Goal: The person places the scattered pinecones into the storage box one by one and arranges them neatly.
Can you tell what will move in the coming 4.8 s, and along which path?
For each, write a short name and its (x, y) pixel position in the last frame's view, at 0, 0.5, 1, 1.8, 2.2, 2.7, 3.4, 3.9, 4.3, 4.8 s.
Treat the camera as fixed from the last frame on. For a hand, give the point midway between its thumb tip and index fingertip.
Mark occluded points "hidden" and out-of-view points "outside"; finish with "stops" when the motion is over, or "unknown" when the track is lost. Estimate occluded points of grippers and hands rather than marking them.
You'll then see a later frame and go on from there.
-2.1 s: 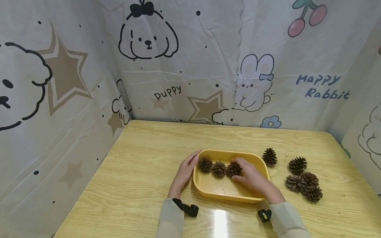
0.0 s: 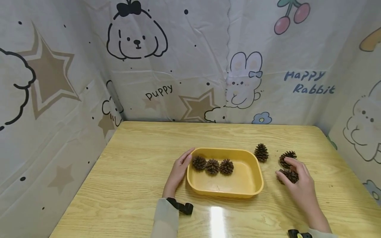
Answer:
small brown pinecone: (303, 185) (303, 185) (303, 186) (303, 184) (304, 184) (301, 179) (285, 174) (266, 167) (256, 164) (246, 164)
right hand: (278, 163) (301, 172) (303, 178) (301, 180) (302, 180) (297, 177) (282, 170) (264, 165) (255, 163) (245, 163)

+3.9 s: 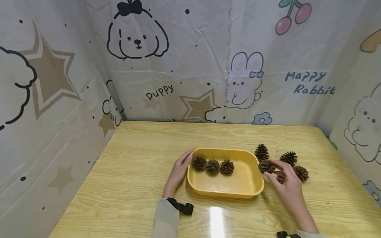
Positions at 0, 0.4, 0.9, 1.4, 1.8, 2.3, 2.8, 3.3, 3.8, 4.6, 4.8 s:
small brown pinecone: (267, 167) (257, 164) (247, 164) (242, 166) stops
right hand: (265, 166) (256, 163) (245, 163) (239, 164) (236, 165) (238, 165) (238, 165) (238, 164) (238, 163) (249, 160) (255, 161)

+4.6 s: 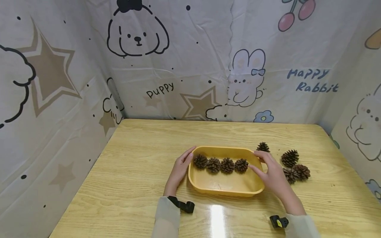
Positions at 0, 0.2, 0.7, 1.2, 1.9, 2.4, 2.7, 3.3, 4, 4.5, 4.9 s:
grey-brown pinecone: (289, 175) (289, 175) (289, 175) (289, 175) (288, 175) (288, 175) (288, 175) (288, 173) (281, 168) (276, 166) (269, 165)
right hand: (250, 159) (256, 159) (270, 161) (281, 165) (281, 171) (283, 172) (283, 172) (283, 170) (276, 165) (272, 165) (267, 165)

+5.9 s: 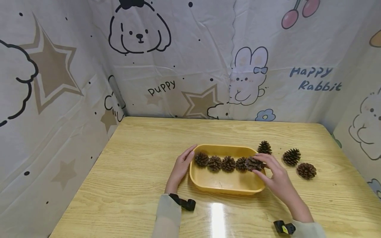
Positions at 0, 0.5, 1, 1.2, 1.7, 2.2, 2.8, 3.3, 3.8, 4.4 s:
grey-brown pinecone: (254, 164) (246, 165) (239, 166) (236, 166) (230, 167) (223, 170) (216, 172) (209, 174) (206, 176) (205, 177)
right hand: (252, 163) (244, 164) (237, 165) (234, 165) (226, 168) (220, 169) (212, 171) (206, 173) (202, 176) (201, 176)

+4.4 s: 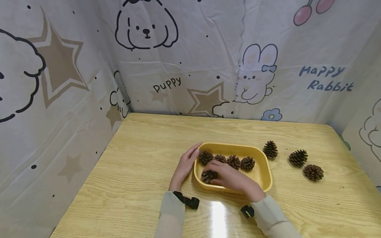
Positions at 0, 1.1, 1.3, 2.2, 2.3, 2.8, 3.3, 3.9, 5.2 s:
right hand: (205, 175) (206, 172) (210, 170) (242, 160) (245, 159) (269, 158) (288, 158) (306, 159) (310, 167)

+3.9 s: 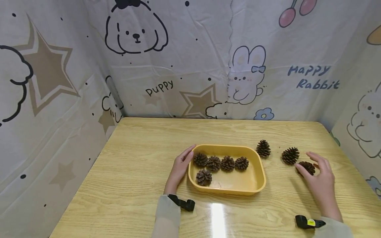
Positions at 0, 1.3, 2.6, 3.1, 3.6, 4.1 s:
round brown pinecone: (306, 169) (306, 170) (292, 165) (281, 163) (272, 162) (262, 163)
right hand: (298, 157) (302, 164) (288, 161) (278, 160) (271, 160) (262, 161)

